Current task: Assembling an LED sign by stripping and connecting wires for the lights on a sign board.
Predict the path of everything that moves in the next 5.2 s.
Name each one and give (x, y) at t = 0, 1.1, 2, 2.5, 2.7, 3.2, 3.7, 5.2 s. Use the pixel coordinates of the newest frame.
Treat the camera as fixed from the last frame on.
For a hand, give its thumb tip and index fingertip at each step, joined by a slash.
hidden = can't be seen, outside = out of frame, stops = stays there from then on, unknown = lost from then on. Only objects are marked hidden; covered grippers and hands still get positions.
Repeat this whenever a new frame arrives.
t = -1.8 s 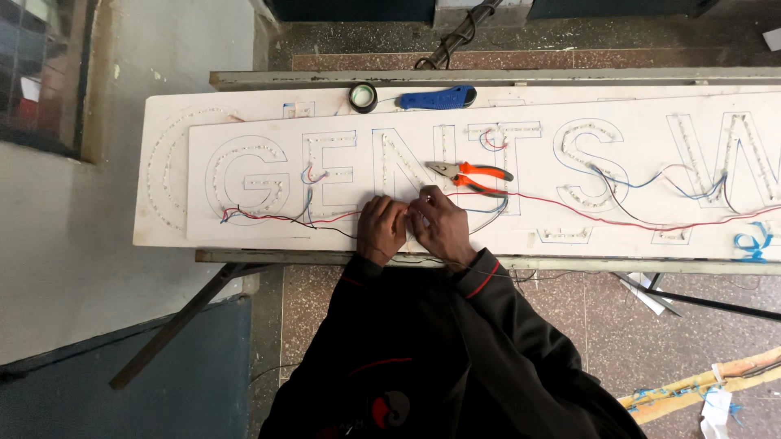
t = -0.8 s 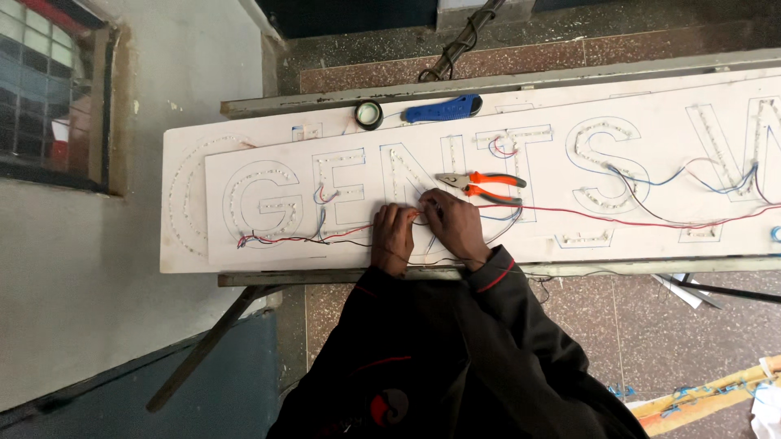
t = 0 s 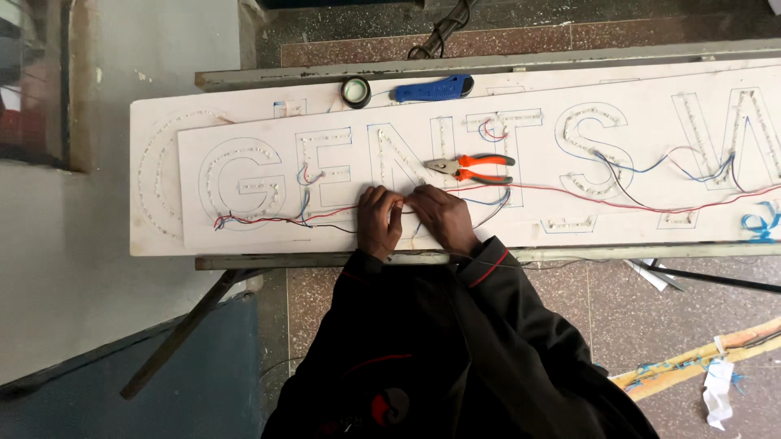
long red wire: (491, 185) (494, 196) (496, 192) (494, 192) (491, 212) (491, 213) (490, 214) (498, 239)
long black wire: (409, 250) (409, 250) (409, 250) (409, 250) (409, 250) (411, 267) (409, 260) (411, 230)
short blue and white lead wires: (417, 227) (421, 225) (420, 225) (423, 208) (422, 206) (425, 201) stops
left hand: (401, 202)/(402, 204) (404, 199)/(402, 201) (404, 196)/(402, 196) (406, 202)/(404, 195) (386, 220)/(393, 193) (423, 261)/(425, 249) (415, 268)/(429, 265) (419, 207)/(415, 200)
right hand: (410, 204)/(408, 201) (413, 199)/(413, 199) (414, 199)/(411, 194) (432, 210)/(426, 212) (432, 219)/(426, 215) (420, 241)/(426, 229) (420, 239)/(426, 231) (438, 241)/(439, 203)

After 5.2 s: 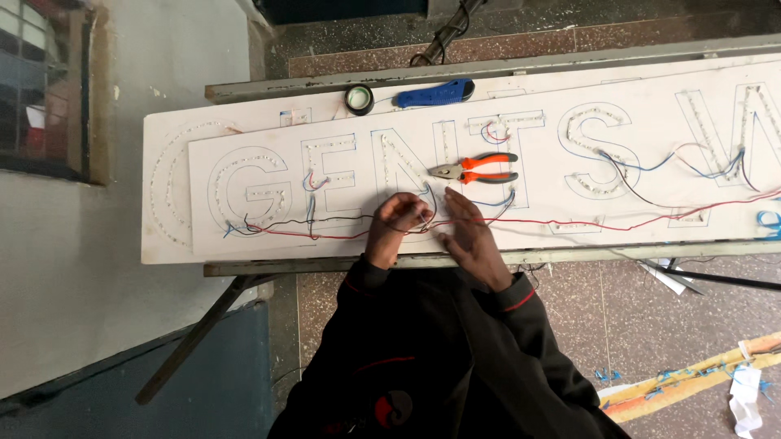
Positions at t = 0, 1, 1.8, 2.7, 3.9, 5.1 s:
left hand: (422, 205)/(418, 199) (423, 218)/(426, 203) (426, 230)/(428, 223) (425, 229)/(426, 224) (420, 219)/(424, 214) (420, 215)/(423, 213)
right hand: (440, 237)/(441, 199) (428, 235)/(422, 238) (430, 236)/(431, 233) (432, 218)/(438, 218) (430, 211)/(432, 208) (431, 220)/(428, 220)

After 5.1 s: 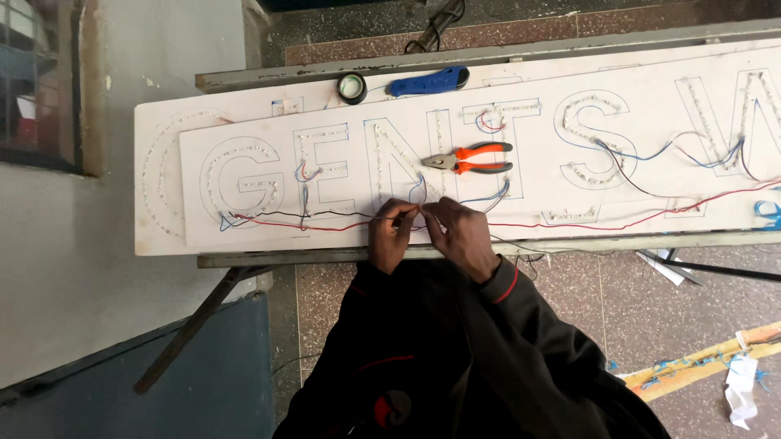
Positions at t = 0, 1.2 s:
right hand: (425, 213)/(423, 213) (422, 230)/(420, 198)

